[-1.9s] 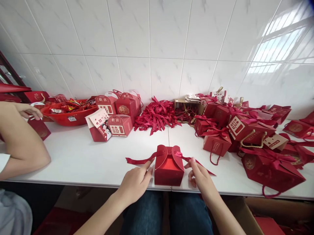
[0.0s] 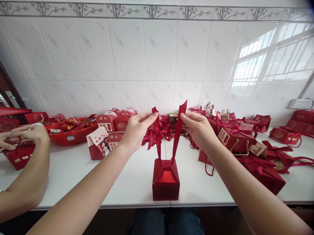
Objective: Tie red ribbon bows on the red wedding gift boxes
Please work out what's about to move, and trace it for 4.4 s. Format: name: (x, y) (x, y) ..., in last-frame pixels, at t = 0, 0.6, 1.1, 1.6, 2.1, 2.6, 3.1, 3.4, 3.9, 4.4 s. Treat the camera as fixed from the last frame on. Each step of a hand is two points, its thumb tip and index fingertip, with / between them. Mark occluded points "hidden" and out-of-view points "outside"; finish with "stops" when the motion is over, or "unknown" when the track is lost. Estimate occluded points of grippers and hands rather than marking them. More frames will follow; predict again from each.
red satin ribbon: (174, 151) (165, 134) (163, 138) (166, 164) (167, 168) stops
left hand: (159, 113)/(161, 115) (170, 130)/(163, 122) (159, 132)/(160, 125) (119, 157)/(123, 150) (153, 164)/(150, 165) (163, 168)/(155, 172) (162, 170)/(158, 175) (163, 171)/(163, 172) (163, 167)/(156, 171) (165, 169)/(156, 167)
right hand: (182, 116)/(179, 117) (170, 125)/(164, 127) (172, 137)/(164, 136) (211, 160)/(212, 163) (184, 163)/(184, 168) (177, 165)/(187, 173) (176, 167)/(175, 162) (170, 177)/(166, 164) (170, 177)/(167, 167) (173, 169)/(177, 166)

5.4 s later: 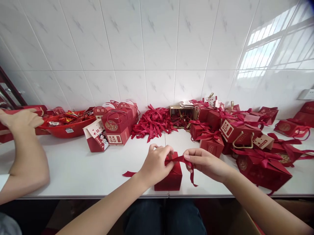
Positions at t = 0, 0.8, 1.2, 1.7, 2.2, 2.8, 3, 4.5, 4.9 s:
red square gift box: (170, 176) (167, 172) (167, 173) (166, 175) (166, 172) (166, 174) (165, 175) (164, 182) (164, 181)
red satin ribbon: (178, 159) (167, 157) (166, 157) (161, 154) (168, 150) (165, 153) (163, 153) (163, 164) (163, 164)
left hand: (171, 161)/(173, 157) (159, 153)/(154, 153) (157, 154)/(150, 161) (164, 147)/(155, 156) (170, 142)/(170, 141) (164, 156)/(163, 157) (161, 156)/(161, 156) (159, 161)/(163, 162) (157, 161)/(161, 162)
right hand: (185, 158)/(187, 162) (170, 154)/(170, 159) (168, 153)/(169, 158) (166, 156)/(166, 159) (166, 153)/(166, 162) (167, 153)/(168, 151) (166, 157)/(163, 155) (177, 165)/(172, 166) (173, 173)/(169, 168)

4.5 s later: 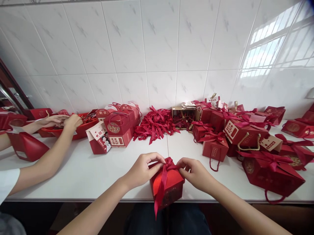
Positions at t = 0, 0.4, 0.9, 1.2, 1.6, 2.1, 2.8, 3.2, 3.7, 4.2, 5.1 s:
red square gift box: (167, 185) (167, 185) (166, 185) (166, 183) (166, 184) (166, 185) (169, 186) (170, 186) (171, 186) (172, 186) (177, 184)
red satin ribbon: (166, 167) (165, 168) (162, 169) (163, 172) (163, 173) (164, 174) (167, 169) (168, 169) (169, 168) (170, 169) (173, 170)
left hand: (161, 164)/(165, 165) (160, 164)/(164, 165) (158, 165)/(160, 168) (158, 162)/(159, 166) (159, 167)/(159, 169) (161, 168)/(156, 172) (169, 164)/(168, 168) (169, 167)/(168, 172) (169, 163)/(168, 167) (171, 167)/(169, 172) (175, 168)/(172, 167)
right hand: (179, 168)/(175, 169) (176, 177)/(172, 172) (173, 166)/(162, 168) (171, 174)/(160, 178) (171, 175)/(159, 179) (171, 177)/(160, 179) (176, 165)/(176, 162) (177, 162)/(182, 158) (177, 161)/(177, 156) (178, 160)/(188, 158) (187, 200)/(176, 154)

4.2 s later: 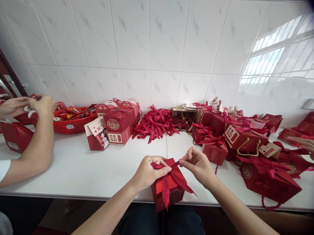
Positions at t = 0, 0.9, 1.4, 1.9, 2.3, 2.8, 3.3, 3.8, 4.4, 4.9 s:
red square gift box: (168, 187) (173, 185) (237, 111) (251, 123) stops
red satin ribbon: (171, 170) (174, 172) (245, 97) hidden hidden hidden hidden hidden hidden hidden
red and cream gift box with cartoon couple: (97, 134) (97, 134) (97, 134) (97, 134) (95, 134) (96, 140) (156, 146) (161, 134) stops
gold ribbon strip: hidden hidden hidden hidden hidden hidden hidden (192, 127) (191, 126) (181, 134)
left hand: (172, 168)/(169, 173) (176, 169)/(173, 168) (150, 179)/(148, 171) (149, 183)/(151, 180) (107, 148)/(89, 142) (102, 149)/(83, 148) (151, 163)/(148, 150) (158, 146)/(156, 136) (159, 146)/(156, 136) (156, 142)/(150, 134)
right hand: (179, 161)/(189, 160) (187, 203)/(177, 155) (232, 112)/(251, 102) (203, 134)/(201, 130) (172, 170)/(167, 165) (172, 169)/(168, 163) (176, 141)/(183, 139) (185, 130)/(187, 129) (186, 128)/(188, 128) (178, 133)/(180, 132)

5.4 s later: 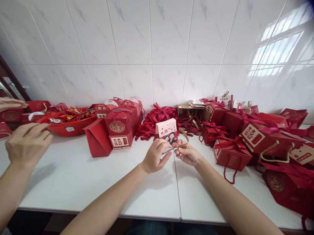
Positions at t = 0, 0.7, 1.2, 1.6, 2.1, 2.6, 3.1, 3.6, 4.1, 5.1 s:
red and cream gift box with cartoon couple: (166, 134) (166, 134) (166, 134) (166, 134) (166, 134) (166, 134) (166, 134) (171, 139) (172, 148) (184, 142)
gold ribbon strip: (181, 145) (165, 139) (164, 146) (166, 144) (167, 147) (170, 147) (173, 154) (176, 143) (173, 147) (166, 139)
left hand: (170, 153)/(173, 149) (167, 147)/(167, 149) (166, 147)/(165, 151) (166, 147)/(167, 148) (167, 150)/(168, 151) (170, 149)/(169, 152) (166, 146)/(166, 145) (170, 133)/(169, 127) (171, 138)/(171, 138) (168, 139)/(164, 141)
right hand: (178, 151)/(178, 146) (170, 145)/(170, 146) (166, 148)/(165, 144) (168, 145)/(166, 145) (170, 147)/(165, 148) (172, 148)/(167, 141) (170, 150)/(171, 149) (178, 138)/(179, 137) (175, 141)/(175, 141) (184, 136)/(191, 136)

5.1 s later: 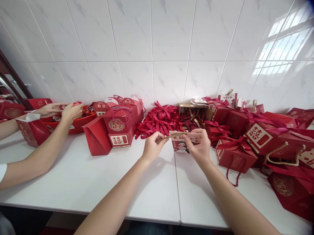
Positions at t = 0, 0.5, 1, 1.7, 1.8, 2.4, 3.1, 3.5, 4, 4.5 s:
red and cream gift box with cartoon couple: (184, 142) (180, 144) (180, 145) (180, 144) (180, 144) (178, 145) (177, 147) (174, 148) (172, 149) (170, 142)
gold ribbon strip: (166, 138) (164, 133) (167, 142) (168, 142) (168, 142) (167, 142) (168, 140) (166, 138) (167, 140) (168, 125)
left hand: (168, 138)/(164, 140) (162, 132)/(160, 130) (171, 141)/(170, 138) (171, 140)/(172, 138) (172, 141)/(173, 138) (171, 140)/(173, 144) (171, 142)/(164, 133) (172, 142)/(164, 132) (172, 145)/(165, 139) unknown
right hand: (185, 136)/(193, 135) (175, 145)/(179, 145) (175, 145)/(181, 144) (176, 144)/(181, 144) (176, 144)/(181, 144) (175, 145)/(178, 145) (174, 144)/(179, 144) (174, 144)/(172, 142) (171, 146)/(173, 149) (173, 154)/(174, 138)

